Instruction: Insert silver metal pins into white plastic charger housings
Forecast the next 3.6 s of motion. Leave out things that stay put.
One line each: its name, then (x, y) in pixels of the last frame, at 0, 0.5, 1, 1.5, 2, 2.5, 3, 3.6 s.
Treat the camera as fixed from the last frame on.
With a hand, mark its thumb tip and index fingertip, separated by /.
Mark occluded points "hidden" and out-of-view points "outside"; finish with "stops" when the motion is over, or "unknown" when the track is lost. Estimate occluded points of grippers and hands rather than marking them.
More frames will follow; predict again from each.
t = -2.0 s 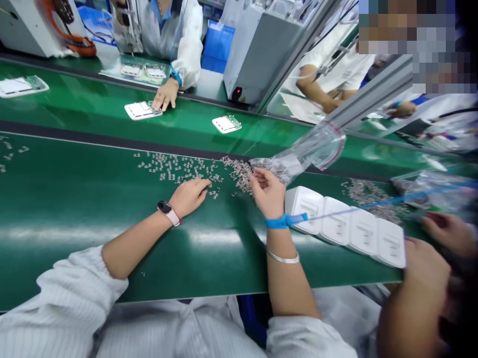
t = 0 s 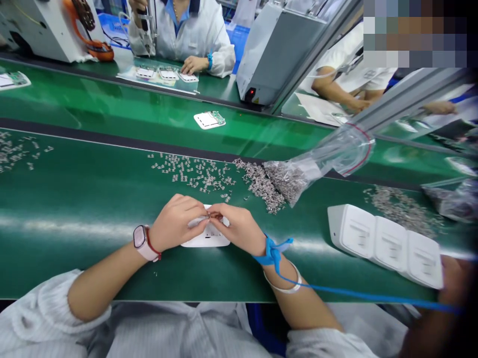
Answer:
white plastic charger housing: (206, 227) (209, 225) (206, 223) (210, 224) (210, 224) (208, 225) (138, 215) (34, 200)
white plastic charger housing: (353, 231) (353, 231) (353, 231) (353, 231) (353, 231) (353, 231) (354, 231) (220, 244)
left hand: (208, 220)/(208, 217) (209, 220)/(210, 213) (217, 250)/(214, 246) (217, 247)/(210, 228) (217, 250)/(210, 228) (214, 252)/(212, 239) unknown
right hand: (213, 217)/(207, 214) (220, 214)/(218, 217) (215, 214)/(214, 217) (215, 217)/(213, 218) (214, 217)/(212, 219) (219, 215)/(216, 206) (338, 243)/(345, 239) (255, 242)/(247, 236)

